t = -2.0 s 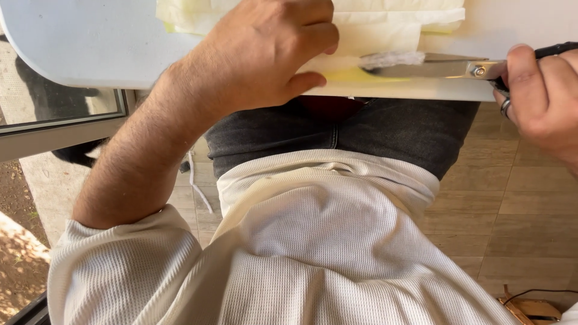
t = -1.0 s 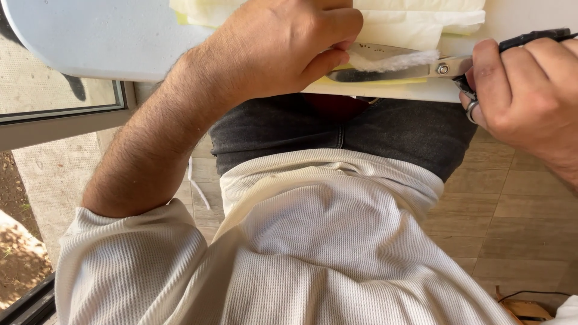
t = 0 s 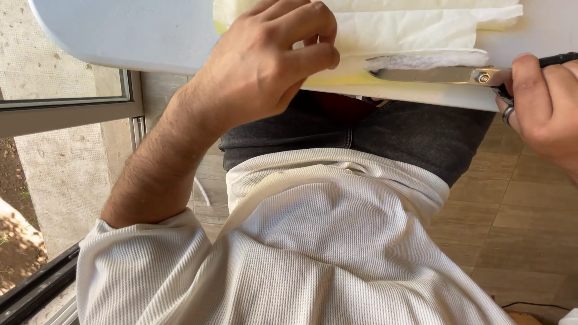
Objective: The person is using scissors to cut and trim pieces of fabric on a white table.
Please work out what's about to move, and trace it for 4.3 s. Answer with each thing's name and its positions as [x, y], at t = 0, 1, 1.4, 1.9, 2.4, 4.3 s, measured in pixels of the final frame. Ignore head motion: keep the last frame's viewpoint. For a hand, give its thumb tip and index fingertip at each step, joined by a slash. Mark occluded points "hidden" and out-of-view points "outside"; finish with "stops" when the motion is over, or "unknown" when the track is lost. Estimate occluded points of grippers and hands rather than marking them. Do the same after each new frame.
large black-handled scissors: [482, 78] [450, 72] [437, 73] [438, 70] [445, 61] [434, 54]
cream quilted fabric panel: [370, 23] [369, 24] [373, 19] outside outside hidden
long white batting strip: [432, 60] [425, 58] [426, 56] [418, 49] [429, 35] [412, 43]
left hand: [320, 41]/[322, 60] [328, 47]/[313, 54] [338, 49]/[320, 53] [329, 66]/[319, 51] [308, 32]/[302, 37] unknown
right hand: [507, 68]/[527, 63] [477, 69]/[502, 48] [460, 66]/[485, 52] [471, 51]/[490, 67] [496, 33]/[512, 73] [475, 34]/[486, 56]

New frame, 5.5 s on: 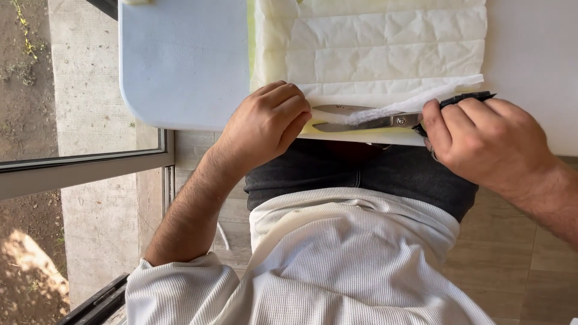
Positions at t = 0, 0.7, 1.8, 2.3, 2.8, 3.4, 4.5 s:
large black-handled scissors: [400, 120] [399, 117] [359, 116] [384, 203] [439, 213] [448, 208] [467, 172]
cream quilted fabric panel: [368, 41] [369, 42] [369, 43] [368, 32] [368, 32] [373, 42] [394, 45]
long white batting strip: [397, 106] [381, 101] [378, 96] [252, 24] hidden hidden hidden
left hand: [307, 107]/[301, 115] [302, 113]/[298, 116] [308, 107]/[305, 110] [188, 35]/[189, 41] unknown
right hand: [434, 102]/[452, 125] [437, 100]/[440, 110] [404, 98]/[393, 107] [404, 201]/[407, 186] [436, 216]/[443, 210] [440, 210]/[450, 204] [497, 185]/[507, 167]

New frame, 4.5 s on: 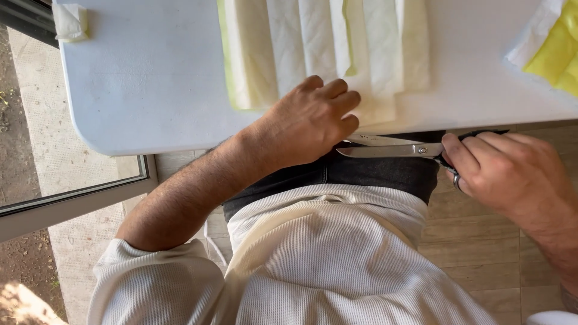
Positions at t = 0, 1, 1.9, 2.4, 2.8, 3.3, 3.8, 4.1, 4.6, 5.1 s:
large black-handled scissors: [421, 150] [411, 149] [410, 138] [391, 148] [368, 135] [365, 135] [350, 150] [338, 138] [336, 141] [365, 183]
cream quilted fabric panel: [323, 41] [307, 49] [295, 46] [301, 49] [301, 50] [294, 49] [297, 49] [299, 50] [286, 44] [281, 39]
left hand: [337, 117]/[325, 130] [350, 132]/[327, 134] [327, 102]/[329, 113] [299, 123]/[290, 128] [300, 116]/[294, 126] [292, 114]/[297, 118] [256, 124]/[248, 139] [248, 122]/[251, 135] [247, 106]/[254, 110] [304, 90]/[307, 102]
right hand: [450, 158]/[454, 139] [436, 158]/[443, 137] [441, 141]/[441, 126] [421, 157]/[418, 134] [397, 142]/[394, 123] [397, 144]/[390, 121] [382, 155]/[378, 137] [370, 145]/[363, 124] [369, 154]/[364, 129] [392, 175]/[389, 172]

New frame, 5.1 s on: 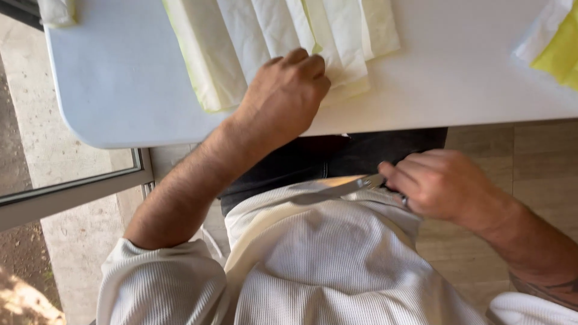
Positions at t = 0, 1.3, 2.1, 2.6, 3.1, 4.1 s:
large black-handled scissors: [365, 182] [379, 136] [416, 156] [426, 121] [399, 113] [396, 105]
cream quilted fabric panel: [282, 32] [286, 50] [288, 34] [288, 38] [284, 41] [282, 46]
left hand: [304, 86]/[307, 98] [320, 108]/[323, 111] [318, 124]/[298, 107] [306, 84]/[297, 100] [320, 95]/[306, 97] [278, 93]/[275, 103]
right hand: [392, 175]/[389, 172] [409, 150]/[409, 127] [438, 160]/[439, 143] [457, 115]/[461, 116] [431, 98]/[434, 107] [411, 95]/[429, 96]

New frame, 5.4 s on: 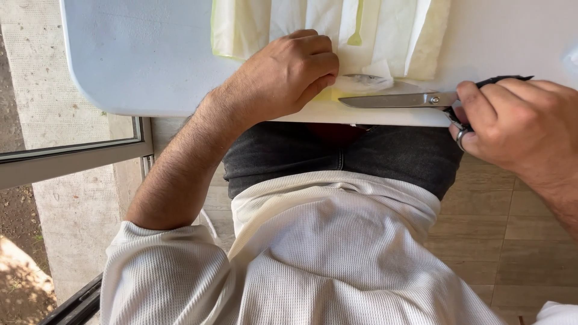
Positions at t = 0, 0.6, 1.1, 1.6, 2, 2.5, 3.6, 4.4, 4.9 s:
large black-handled scissors: [433, 99] [411, 91] [419, 92] [425, 91] [415, 91] [404, 92] [413, 97] [403, 100] [399, 100]
cream quilted fabric panel: [331, 20] [331, 22] [334, 22] [336, 23] [335, 23] [337, 25] [351, 27] [354, 31] [352, 32]
thin wispy white batting strip: [363, 83] [353, 83] [356, 80] [359, 80] [360, 82] [360, 82] [369, 89] [367, 100] [363, 99]
left hand: [335, 71]/[322, 75] [338, 71]/[330, 72] [299, 85]/[310, 74] [311, 95]/[302, 81] [314, 75]/[304, 80] [315, 74]/[304, 74] [281, 73]/[292, 82] [303, 83]/[294, 89] [303, 79]/[295, 84]
right hand: [466, 104]/[473, 95] [442, 87]/[450, 87] [453, 82]/[460, 91] [447, 84]/[465, 93] [453, 92]/[456, 88] [446, 82]/[449, 91] [444, 83]/[454, 92] [438, 96]/[442, 92] [434, 100]/[437, 91]

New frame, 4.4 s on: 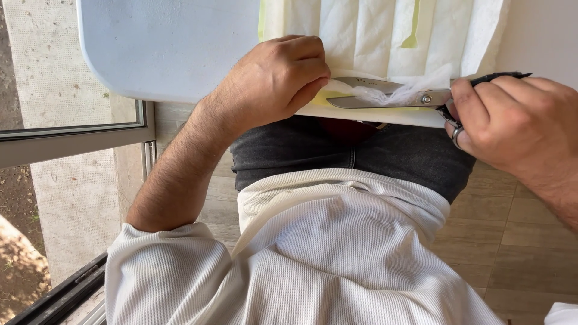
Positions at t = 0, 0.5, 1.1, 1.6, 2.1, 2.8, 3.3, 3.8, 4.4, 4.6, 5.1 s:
large black-handled scissors: [425, 98] [421, 98] [403, 93] [387, 109] [430, 186] [409, 197] [402, 194] [401, 193] [465, 187] [524, 162] [499, 137]
cream quilted fabric panel: [385, 23] [383, 23] [383, 29] [399, 10] [399, 10] outside [448, 18] [426, 2] [426, 9] [424, 8] [423, 14]
thin wispy white batting strip: [393, 96] [390, 95] [368, 88] hidden hidden hidden hidden hidden hidden hidden hidden
left hand: [326, 74]/[316, 80] [328, 70]/[318, 75] [332, 68]/[316, 78] [335, 52]/[322, 61] outside [373, 76]/[403, 56] [389, 106]/[387, 98] [397, 120]/[400, 84] [418, 88]/[400, 82] stops
right hand: [463, 96]/[467, 92] [458, 100]/[463, 92] [437, 78]/[447, 91] [418, 89]/[428, 97] [444, 183]/[446, 171] [402, 198]/[411, 190] [396, 196]/[404, 187] [392, 195]/[402, 186] [464, 193]/[477, 179] [542, 175]/[555, 162] [534, 146]/[541, 138]

